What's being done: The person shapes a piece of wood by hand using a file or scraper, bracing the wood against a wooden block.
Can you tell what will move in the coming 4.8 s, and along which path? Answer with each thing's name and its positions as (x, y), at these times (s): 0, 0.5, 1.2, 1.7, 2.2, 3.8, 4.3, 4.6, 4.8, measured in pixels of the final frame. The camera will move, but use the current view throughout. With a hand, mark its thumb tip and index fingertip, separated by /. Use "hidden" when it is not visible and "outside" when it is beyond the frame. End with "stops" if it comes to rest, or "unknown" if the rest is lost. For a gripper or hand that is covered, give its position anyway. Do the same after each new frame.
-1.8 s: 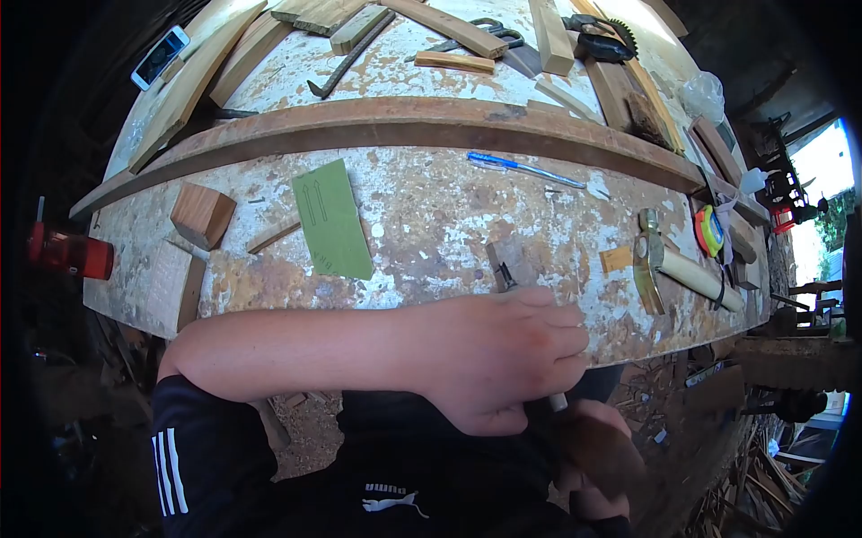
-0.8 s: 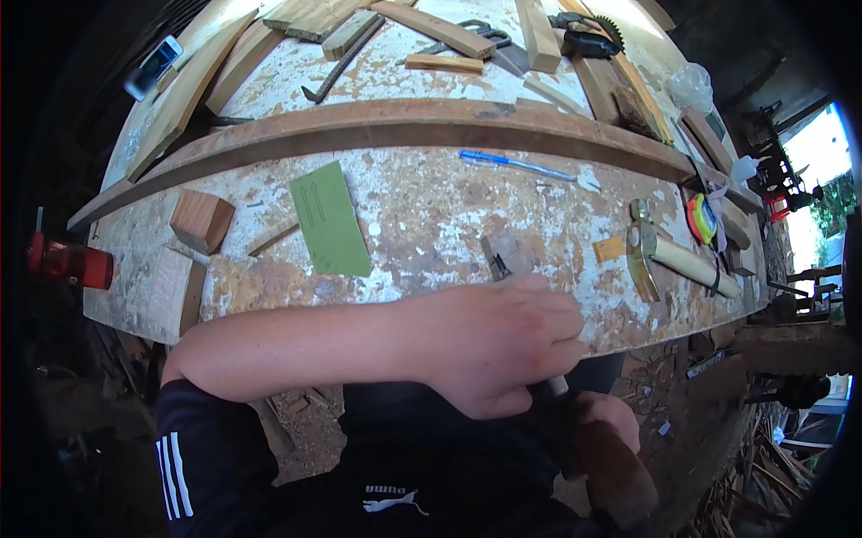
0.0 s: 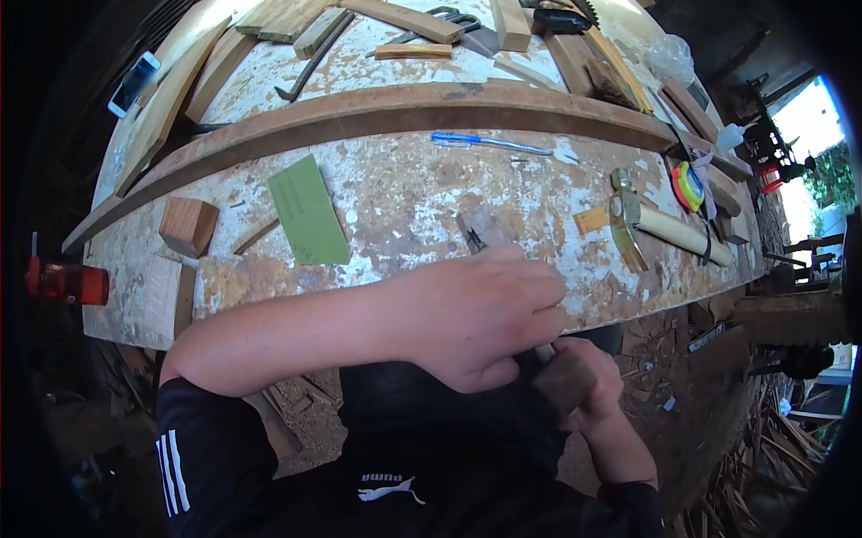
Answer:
brown wooden block mallet: (562, 386) (598, 443) (584, 418) (554, 364) (612, 426) (615, 361) (645, 423) (581, 390) (583, 371)
left hand: (504, 360)/(531, 331) (501, 367)/(528, 339) (495, 357)/(518, 334) (498, 359)/(522, 335) (495, 350)/(517, 326) (549, 338)/(557, 308) (523, 340)/(542, 326) (531, 336)/(536, 323) (531, 335)/(537, 322)
right hand: (562, 421)/(563, 371) (552, 414)/(557, 362) (549, 437)/(560, 366) (544, 415)/(563, 389) (559, 422)/(574, 361) (619, 393)/(626, 351) (584, 409)/(586, 383) (571, 398)/(569, 368) (579, 398)/(583, 383)

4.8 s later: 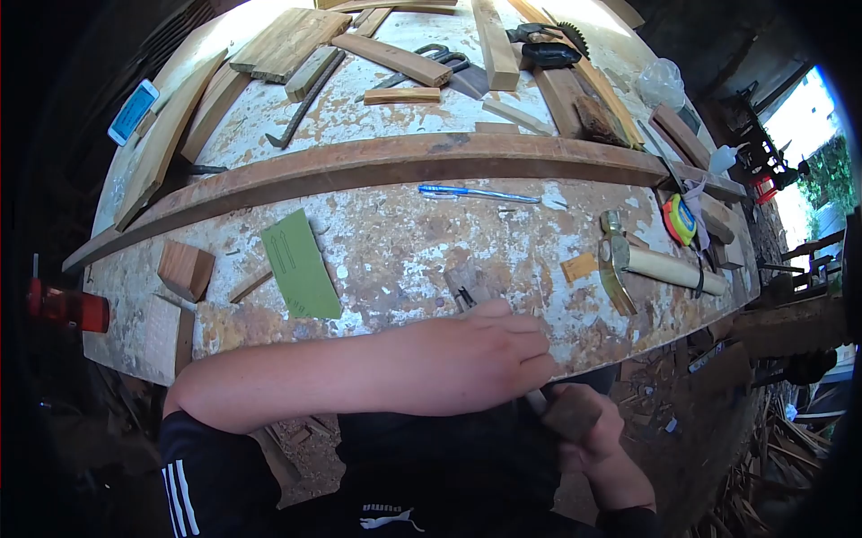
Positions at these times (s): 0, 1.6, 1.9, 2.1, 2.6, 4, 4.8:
narrow chisel with round handle: (467, 299) (534, 388) (534, 388) (532, 390) (533, 381) (476, 303) (478, 296)
brown wooden block mallet: (568, 417) (573, 400) (638, 435) (624, 438) (634, 422) (628, 308) (657, 422)
left hand: (514, 391)/(520, 379) (499, 382)/(503, 375) (502, 383)/(506, 376) (497, 381)/(505, 372) (501, 374)/(505, 364) (532, 422)/(521, 400) (574, 362)/(560, 335)
right hand: (565, 444)/(569, 428) (571, 451)/(596, 399) (573, 404)/(564, 395) (563, 433)/(583, 382) (591, 389)/(569, 365) (666, 313)/(606, 281) (615, 445)/(637, 400)

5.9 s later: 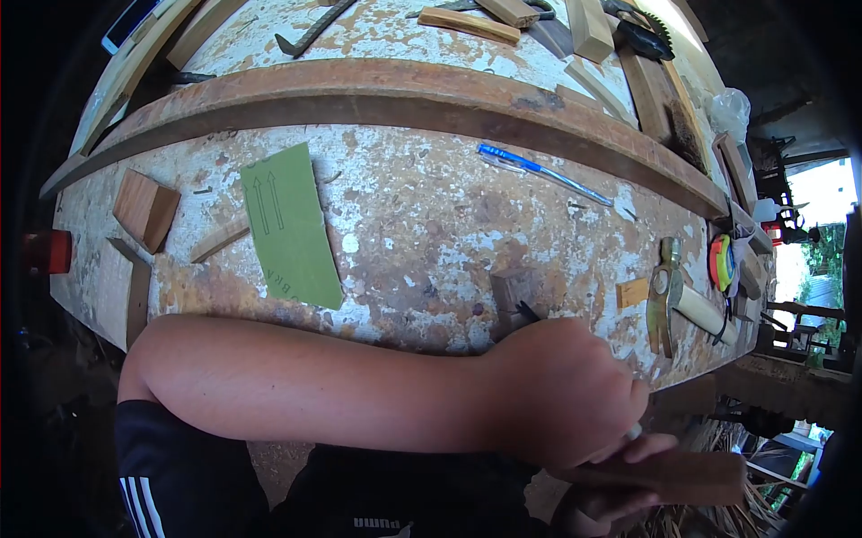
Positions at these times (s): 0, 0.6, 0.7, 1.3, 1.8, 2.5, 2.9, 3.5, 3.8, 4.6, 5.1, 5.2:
narrow chisel with round handle: (528, 313) (521, 309) (522, 310) (517, 297) (517, 293) (516, 271) (528, 313) (528, 307) (526, 306) (523, 300) stops
brown wooden block mallet: (660, 477) (600, 473) (623, 510) (621, 459) (627, 461) (634, 473) (649, 488) (612, 475) (632, 484) (645, 514) (641, 522) (628, 448)
left hand: (593, 419)/(585, 403) (565, 439)/(563, 417) (563, 443)/(562, 419) (564, 444)/(573, 413) (570, 434)/(576, 403) (578, 412)/(576, 384) (588, 446)/(580, 425) (589, 434)/(581, 415) (581, 435)/(575, 410) (578, 433)/(574, 409) stops
right hand: (604, 508)/(627, 428) (554, 463)/(561, 449) (536, 467)/(557, 445) (568, 499)/(591, 440) (583, 507)/(616, 439) (602, 495)/(618, 449) (621, 504)/(633, 436) (573, 469)/(586, 444) (583, 501)/(612, 458) (592, 534)/(631, 462) (580, 514)/(605, 475) (580, 490)/(637, 448)

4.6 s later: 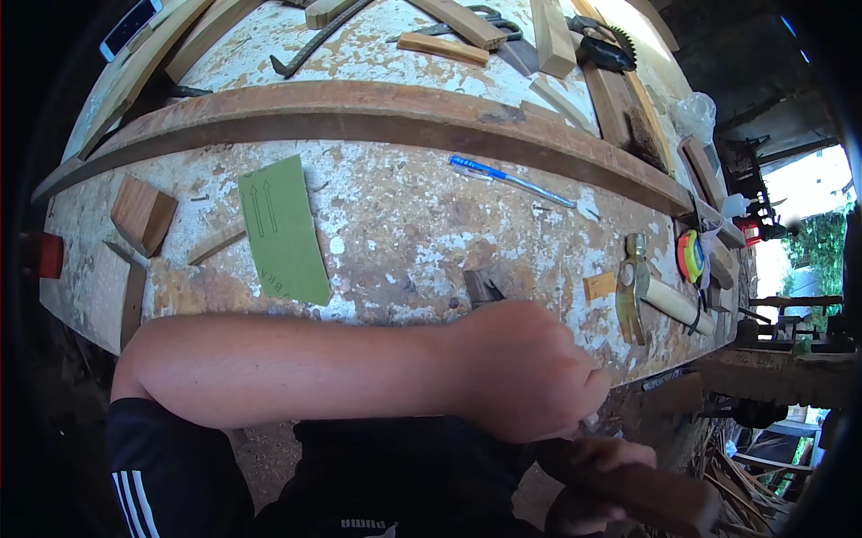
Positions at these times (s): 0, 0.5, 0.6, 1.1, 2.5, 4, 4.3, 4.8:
brown wooden block mallet: (636, 491) (634, 500) (609, 428) (594, 429) (635, 496) (612, 462) (599, 451) (625, 455)
right hand: (585, 516)/(614, 442) (570, 498)/(590, 457) (567, 473)/(618, 427) (573, 485)/(596, 429) (571, 498)/(593, 442) (611, 509)/(592, 452) (535, 468)/(570, 436) (593, 495)/(609, 421)

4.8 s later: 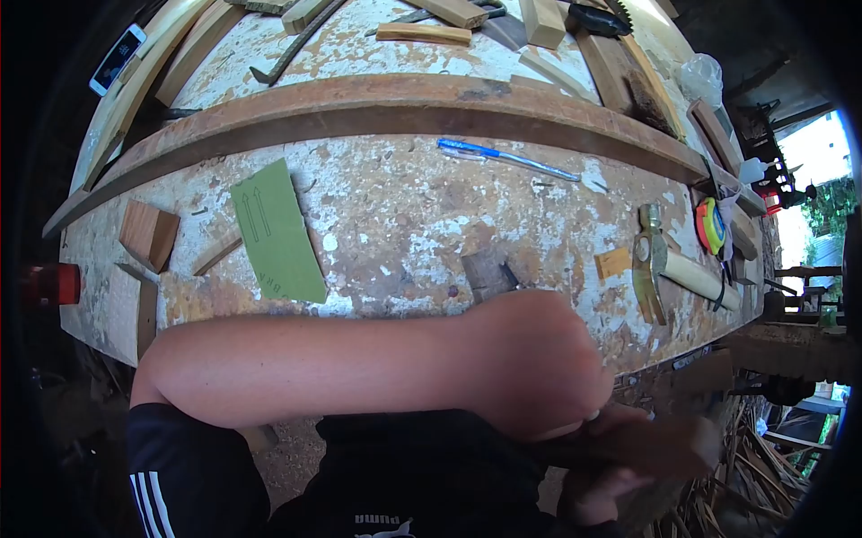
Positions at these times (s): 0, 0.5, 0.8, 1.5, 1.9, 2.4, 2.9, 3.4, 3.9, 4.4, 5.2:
narrow chisel with round handle: (510, 276) (500, 248) (596, 195) (539, 174) (544, 147) (577, 131) (508, 126) (530, 161) (544, 154) (512, 132) (495, 143)
brown wooden block mallet: (644, 448) (634, 457) (640, 416) (701, 366) (669, 319) (663, 318) (662, 301) (773, 142) (807, 148) (783, 131) (738, 175)
left hand: (560, 400)/(556, 374) (558, 382)/(555, 351) (616, 219)/(564, 237) (560, 55)/(545, 113) (536, 79)/(568, 120) (606, 127)/(612, 163) (527, 111)/(498, 167) (520, 274)/(532, 214) (530, 273)/(534, 211) (526, 229)/(499, 177) (510, 244)/(483, 186)
right hand: (610, 492)/(627, 410) (605, 489)/(590, 426) (603, 459)/(614, 370) (719, 392)/(671, 329) (705, 327)/(640, 330) (698, 322)/(636, 326) (658, 325)/(670, 256) (599, 105)/outside (702, 117)/(650, 46) unknown

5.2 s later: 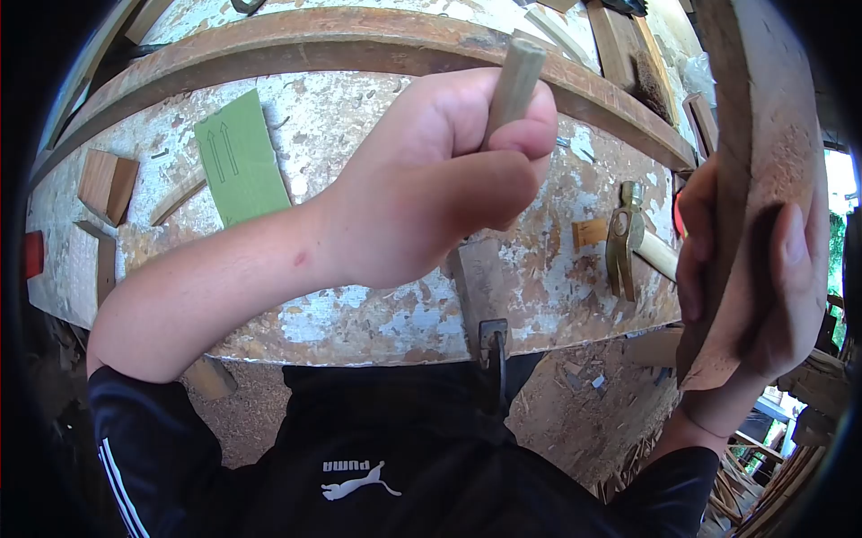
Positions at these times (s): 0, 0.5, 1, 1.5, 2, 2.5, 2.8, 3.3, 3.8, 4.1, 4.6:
narrow chisel with round handle: (509, 101) (558, 141) (500, 108) (477, 132) (490, 165) (523, 175) (515, 172) (510, 166) (510, 128) (520, 70) (519, 154)
brown wooden block mallet: (748, 195) (802, 268) (812, 217) (760, 232) (747, 221) (758, 248) (641, 241) (620, 200) (703, 181) (686, 168) (669, 170)
left hand: (507, 210)/(488, 145) (524, 207)/(509, 198) (516, 207)/(484, 186) (497, 254)/(453, 186) (490, 281)/(465, 225) (464, 262)/(473, 240) (481, 251)/(480, 229) (516, 234)/(499, 221) (518, 219)/(483, 176) (539, 175)/(504, 124) (527, 255)/(519, 177)
right hand: (798, 185)/(743, 126) (832, 244)/(785, 120) (846, 229)/(786, 103) (797, 246)/(763, 154) (770, 252)/(758, 151) (810, 293)/(819, 209) (726, 385)/(726, 158) (706, 334)/(683, 7) (763, 158)/(714, 96) (738, 154)/(687, 102) (733, 159)/(669, 113)

